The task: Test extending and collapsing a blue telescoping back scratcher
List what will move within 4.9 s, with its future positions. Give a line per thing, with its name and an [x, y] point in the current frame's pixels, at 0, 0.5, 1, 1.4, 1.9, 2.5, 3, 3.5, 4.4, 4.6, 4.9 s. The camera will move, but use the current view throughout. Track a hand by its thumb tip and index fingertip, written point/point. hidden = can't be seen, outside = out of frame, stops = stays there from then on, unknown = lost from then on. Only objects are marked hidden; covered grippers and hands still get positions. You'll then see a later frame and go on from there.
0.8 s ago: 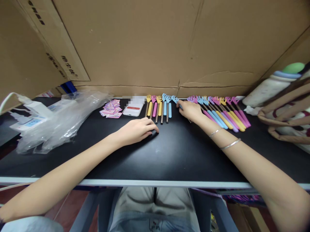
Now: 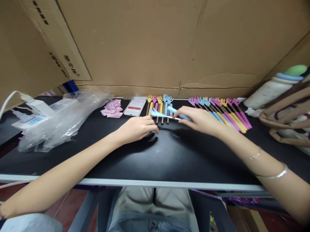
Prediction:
metal back scratcher rod with blue claw: [166, 117] [161, 139] [166, 139] [167, 139] [168, 139] [168, 139] [167, 134] stops
light blue handle grip: [180, 114] [172, 134] [179, 127] [180, 127] [181, 127] [181, 127] [187, 121] [190, 119] stops
left hand: [153, 128]/[156, 133] [156, 129]/[157, 133] [156, 132]/[158, 136] [157, 134]/[159, 137] [158, 135]/[161, 138] [158, 136]/[160, 138] [153, 133]/[155, 135] [153, 130]/[156, 133] [155, 131]/[157, 134] [155, 131]/[157, 134] [157, 133]/[158, 133]
right hand: [179, 120]/[174, 118] [173, 140]/[168, 139] [179, 133]/[174, 132] [179, 132]/[175, 132] [180, 131]/[175, 132] [181, 130]/[177, 131] [186, 125]/[182, 125] [188, 123]/[184, 121] stops

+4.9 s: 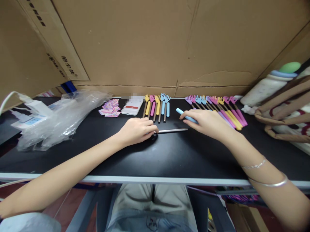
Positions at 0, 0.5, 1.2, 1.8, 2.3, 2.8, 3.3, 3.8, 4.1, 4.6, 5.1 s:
metal back scratcher rod with blue claw: [164, 131] [159, 131] [156, 132] [151, 117] [151, 118] [151, 114] [152, 116] stops
light blue handle grip: [187, 117] [191, 115] [191, 115] [194, 108] [197, 96] [189, 114] [188, 117] [187, 117] [188, 118] [187, 118] [185, 121]
left hand: [154, 131]/[155, 131] [146, 131]/[152, 130] [149, 130]/[149, 129] [145, 117]/[146, 116] [145, 119]/[146, 116] [144, 116]/[145, 113] [145, 117]/[147, 115] [145, 117]/[147, 115] [146, 117]/[147, 115] stops
right hand: [186, 120]/[182, 119] [189, 118]/[186, 117] [189, 120]/[186, 116] [197, 111]/[191, 107] [191, 99]/[190, 98] [185, 116]/[186, 114] [183, 119]/[184, 117] [182, 120]/[183, 118] [182, 120]/[183, 118] [182, 120]/[183, 119] [182, 121]/[182, 125]

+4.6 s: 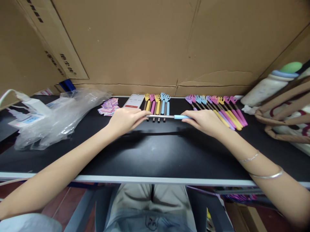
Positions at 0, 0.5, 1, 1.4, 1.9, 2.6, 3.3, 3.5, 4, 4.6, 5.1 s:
metal back scratcher rod with blue claw: [153, 116] [152, 117] [152, 117] [150, 112] [150, 113] [152, 114] [150, 109] [150, 109] [151, 109] [151, 111] [152, 114]
light blue handle grip: [186, 117] [185, 121] [185, 121] [187, 112] [186, 113] [184, 116] [183, 109] [184, 109] [185, 109] [184, 113] [184, 116]
left hand: [145, 117]/[148, 114] [146, 118]/[149, 115] [146, 117]/[149, 114] [144, 113]/[146, 110] [142, 114]/[147, 109] [143, 114]/[148, 111] [142, 110]/[144, 107] [142, 110]/[145, 107] [143, 110]/[145, 107] [142, 112]/[146, 108] [145, 114]/[148, 111]
right hand: [182, 119]/[183, 119] [182, 121]/[182, 125] [182, 121]/[180, 124] [188, 115]/[187, 111] [188, 114]/[185, 114] [189, 112]/[185, 121] [191, 108]/[192, 110] [193, 105]/[192, 110] [197, 104]/[192, 109] [196, 109]/[191, 111] [194, 112]/[188, 114]

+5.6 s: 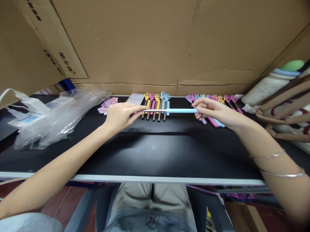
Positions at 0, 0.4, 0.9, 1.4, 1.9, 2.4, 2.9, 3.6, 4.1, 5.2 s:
metal back scratcher rod with blue claw: [152, 110] [151, 112] [153, 115] [152, 112] [152, 113] [153, 115] [153, 118] [154, 121] [154, 120] [156, 113]
light blue handle grip: [183, 111] [180, 115] [182, 115] [177, 113] [176, 115] [176, 117] [177, 119] [177, 122] [176, 121] [185, 112]
left hand: [143, 111]/[146, 108] [143, 112]/[146, 109] [146, 115]/[149, 112] [144, 113]/[147, 110] [144, 114]/[147, 110] [146, 115]/[149, 112] [149, 118]/[151, 115] [149, 121]/[150, 119] [150, 120]/[152, 118] [130, 101]/[136, 103]
right hand: [195, 109]/[193, 107] [192, 113]/[187, 114] [193, 110]/[188, 113] [191, 114]/[188, 113] [188, 115]/[187, 116] [188, 114]/[185, 116] [185, 117]/[182, 117] [184, 120]/[181, 124] [182, 120]/[178, 124] [195, 105]/[191, 109]

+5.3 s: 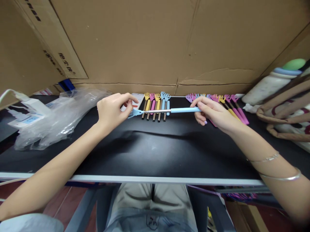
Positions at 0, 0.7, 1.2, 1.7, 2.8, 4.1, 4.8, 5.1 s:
light blue handle grip: [186, 110] [189, 107] [189, 108] [188, 110] [182, 118] stops
left hand: [130, 101]/[135, 102] [129, 99]/[135, 101] [130, 99]/[134, 100] [132, 103]/[137, 104] [134, 110]/[139, 113] [140, 115]/[143, 115] [141, 111]/[140, 111] [141, 110]/[140, 111]
right hand: [197, 103]/[192, 108] [201, 100]/[196, 105] [199, 100]/[195, 105] [195, 104]/[193, 108] [183, 118]/[182, 119] stops

